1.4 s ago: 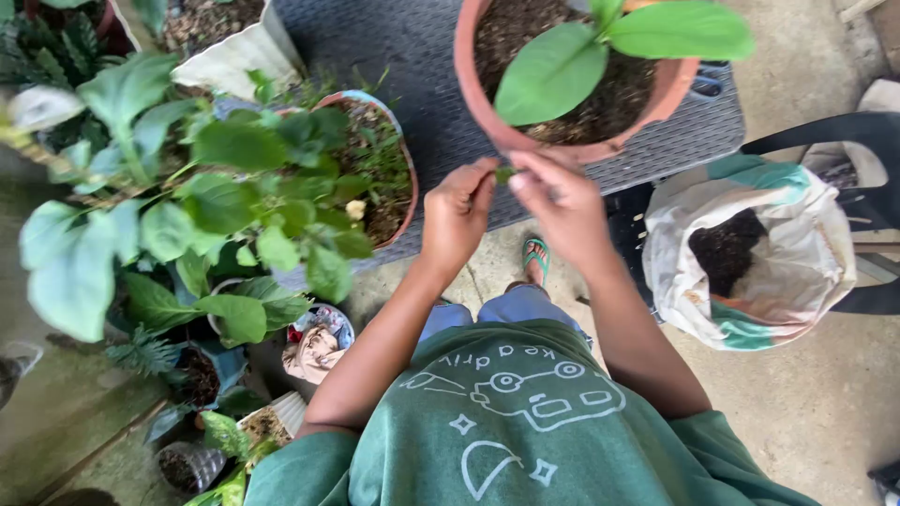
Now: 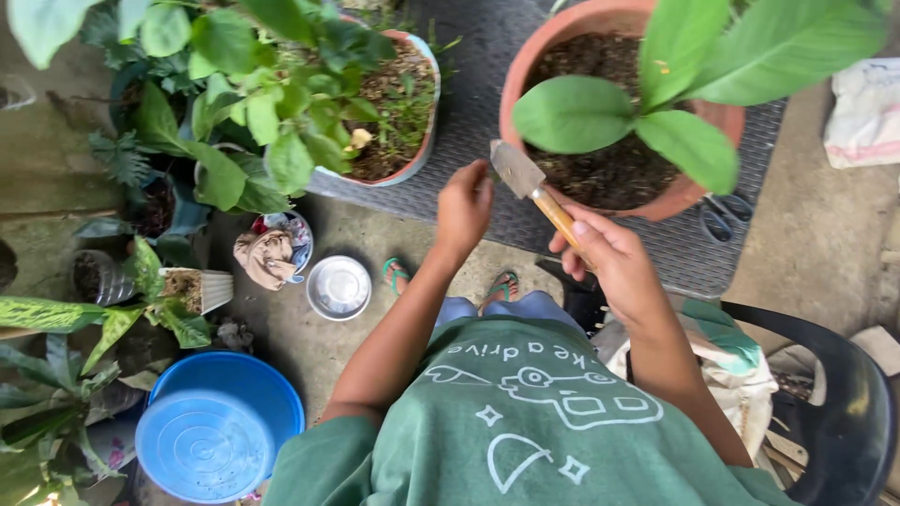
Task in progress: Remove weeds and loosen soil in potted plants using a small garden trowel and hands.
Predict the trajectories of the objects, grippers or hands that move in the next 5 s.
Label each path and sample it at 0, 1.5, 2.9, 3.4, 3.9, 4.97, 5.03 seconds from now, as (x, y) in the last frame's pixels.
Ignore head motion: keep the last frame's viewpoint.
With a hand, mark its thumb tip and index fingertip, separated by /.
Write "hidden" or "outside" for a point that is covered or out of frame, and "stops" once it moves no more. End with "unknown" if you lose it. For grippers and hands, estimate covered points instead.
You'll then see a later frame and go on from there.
small garden trowel with wooden handle: (536, 191) (448, 133) (410, 130) (444, 164) (415, 151) (406, 138) (406, 135)
left hand: (486, 180)/(484, 162) (397, 137)/(390, 121) (372, 165)/(366, 142) (422, 120)/(410, 88) (398, 119)/(390, 106) (389, 129)/(389, 113) (385, 129)/(386, 112)
right hand: (578, 227)/(557, 209) (464, 164)/(465, 144) (421, 165)/(423, 142) (447, 194)/(458, 177) (422, 174)/(424, 160) (413, 174)/(410, 147) (411, 170)/(407, 141)

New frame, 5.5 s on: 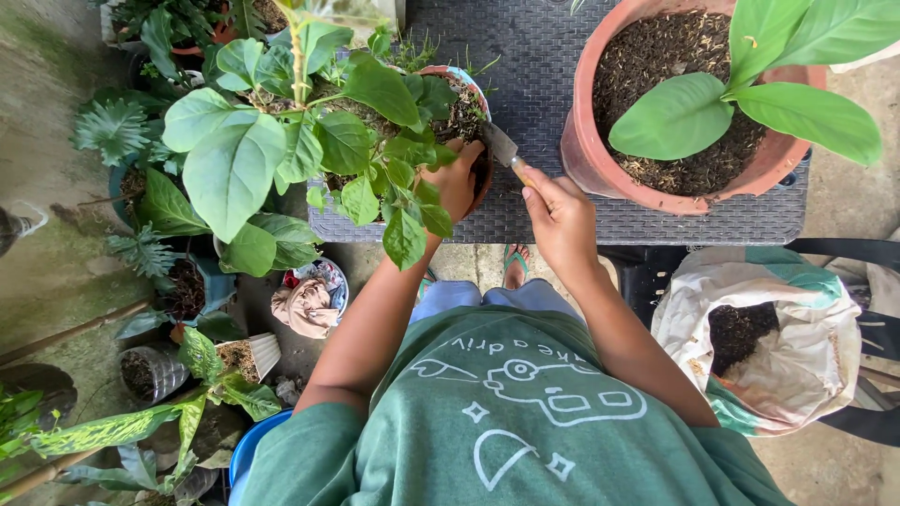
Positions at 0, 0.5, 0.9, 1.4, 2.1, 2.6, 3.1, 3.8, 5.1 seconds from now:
small garden trowel with wooden handle: (512, 159) (519, 162) (522, 162) (526, 164) (543, 150) (486, 174) (479, 181) (469, 193) (458, 168)
left hand: (473, 169)/(481, 148) (461, 129)/(461, 129) (481, 162)/(480, 140) (470, 136)/(469, 134) (538, 174)/(529, 160) (411, 197)/(413, 169) (387, 215)/(393, 200) (382, 209)/(385, 200) (527, 205)/(526, 183)
right hand: (525, 191)/(525, 165) (536, 195)/(538, 173) (539, 195)/(541, 174) (544, 198)/(545, 176) (569, 195)/(569, 167) (517, 201)/(508, 178) (453, 220)/(449, 186) (416, 210)/(414, 191) (535, 200)/(531, 180)

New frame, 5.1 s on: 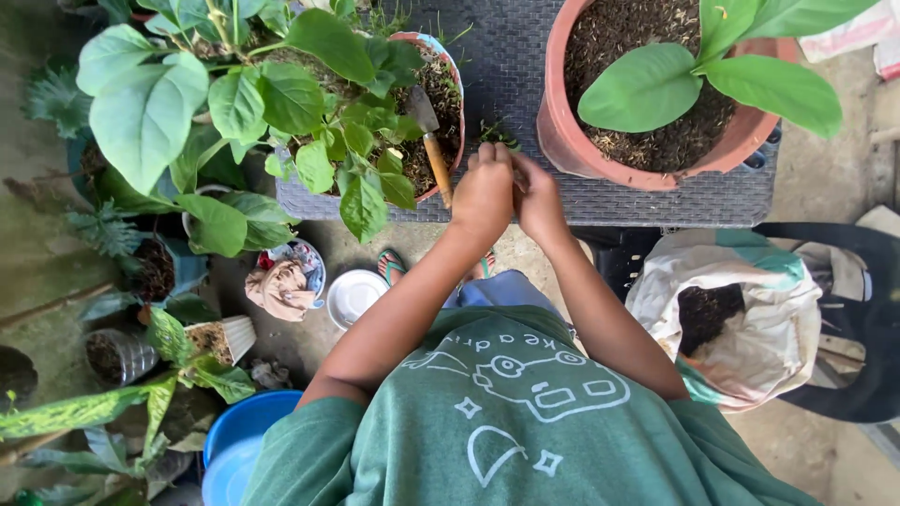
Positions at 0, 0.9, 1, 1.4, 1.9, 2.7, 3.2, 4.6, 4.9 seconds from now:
small garden trowel with wooden handle: (430, 142) (445, 177) (434, 176) (442, 166) hidden hidden (367, 171) hidden hidden
left hand: (500, 182)/(500, 159) (394, 171)/(385, 152) (400, 178)/(388, 153) (374, 175)/(364, 157) (306, 186)/(294, 163) (314, 165)/(325, 156) (302, 141)/(291, 134) (320, 152)/(318, 148) (389, 213)/(397, 200)
right hand: (509, 177)/(505, 157) (458, 193)/(459, 177) (442, 190)/(446, 185) (468, 196)/(450, 171) (380, 211)/(369, 200) (335, 229)/(324, 202) (356, 204)/(353, 192) (372, 164)/(375, 148) (410, 206)/(415, 189)

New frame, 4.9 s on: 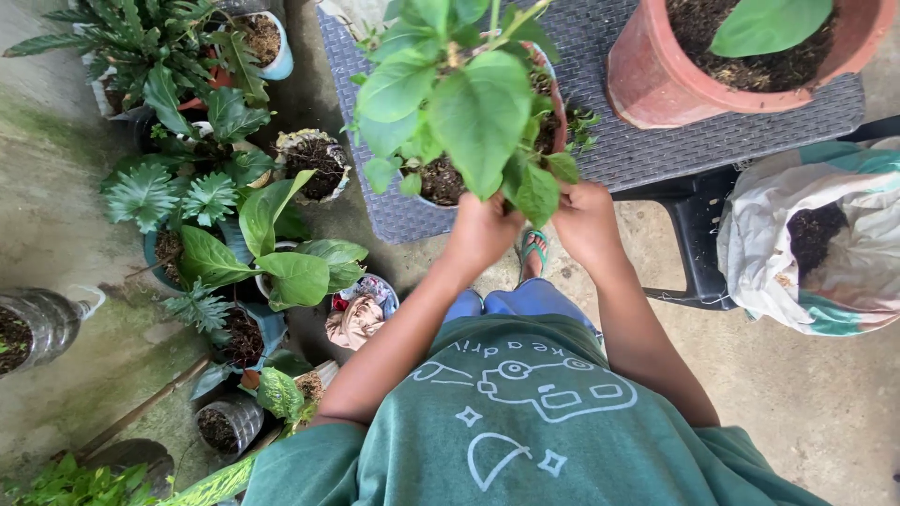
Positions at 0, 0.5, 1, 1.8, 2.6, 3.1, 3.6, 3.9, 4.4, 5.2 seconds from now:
long leafy weed clump with roots: (390, 88) (390, 88) (390, 88) (390, 88) (390, 88) (390, 88) (390, 88) (390, 88) (387, 93) (381, 67)
thin green weed sprig: hidden hidden hidden hidden hidden hidden (383, 80) (354, 36) hidden hidden
left hand: (525, 205)/(530, 190) (606, 172)/(591, 135) (549, 227)/(532, 208) (382, 173)/(381, 156) (397, 143)/(399, 133) (388, 125)/(391, 122) (389, 93)/(390, 97) (362, 34)/(369, 39) (381, 135)/(398, 99) (383, 83)/(381, 86)
right hand: (538, 194)/(535, 177) (607, 147)/(593, 152) (596, 144)/(584, 137) (414, 199)/(415, 192) (423, 179)/(423, 162) (403, 168)/(407, 162) (398, 151)/(409, 147) (408, 158)/(418, 154) (406, 153)/(413, 147) (393, 130)/(408, 121)

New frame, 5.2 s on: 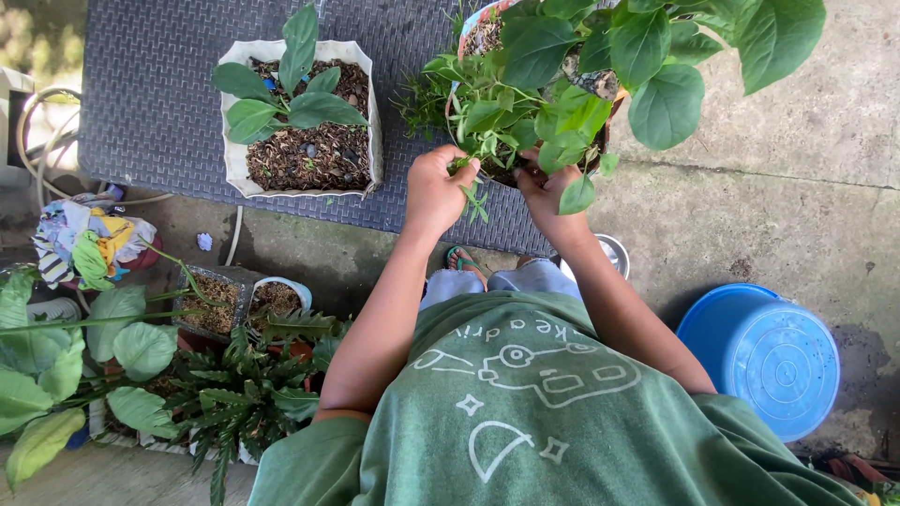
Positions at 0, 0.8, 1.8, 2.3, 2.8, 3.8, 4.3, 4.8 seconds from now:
long leafy weed clump with roots: (488, 145) (497, 128) (517, 144) (542, 160) (585, 184) outside outside outside
left hand: (477, 161)/(473, 166) (498, 152)/(488, 140) (496, 170)/(493, 125) (534, 176)/(538, 150) (533, 183)/(525, 129) outside outside outside
right hand: (520, 172)/(520, 153) (527, 155)/(533, 143) (532, 166)/(530, 146) (553, 172)/(546, 164) (605, 193)/(602, 176) outside outside outside

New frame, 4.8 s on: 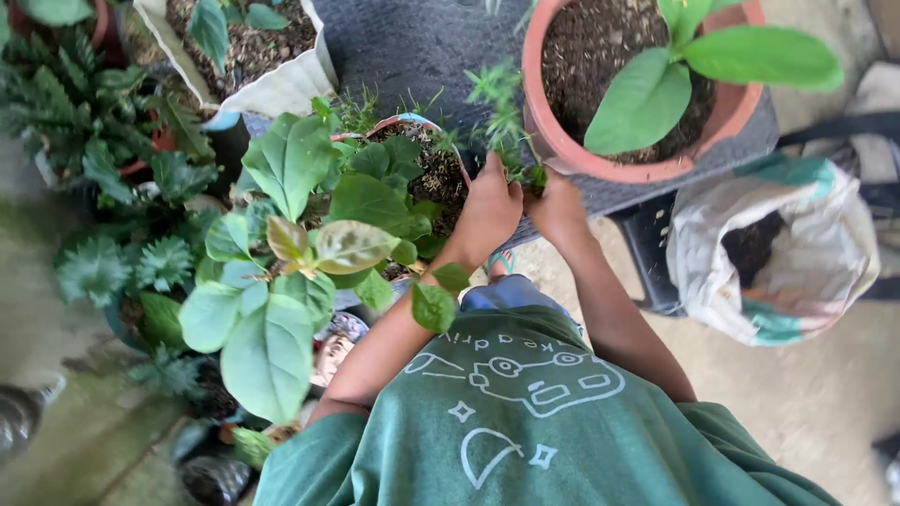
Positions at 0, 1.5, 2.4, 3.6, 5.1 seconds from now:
left hand: (512, 180)/(503, 169) (305, 228)/(302, 214) (336, 196)/(344, 174) (347, 170)/(358, 158) (351, 185)/(354, 188)
right hand: (524, 189)/(526, 172) (336, 271)/(336, 255) (323, 250)/(314, 237) (289, 247)/(294, 253) (274, 256)/(295, 242)

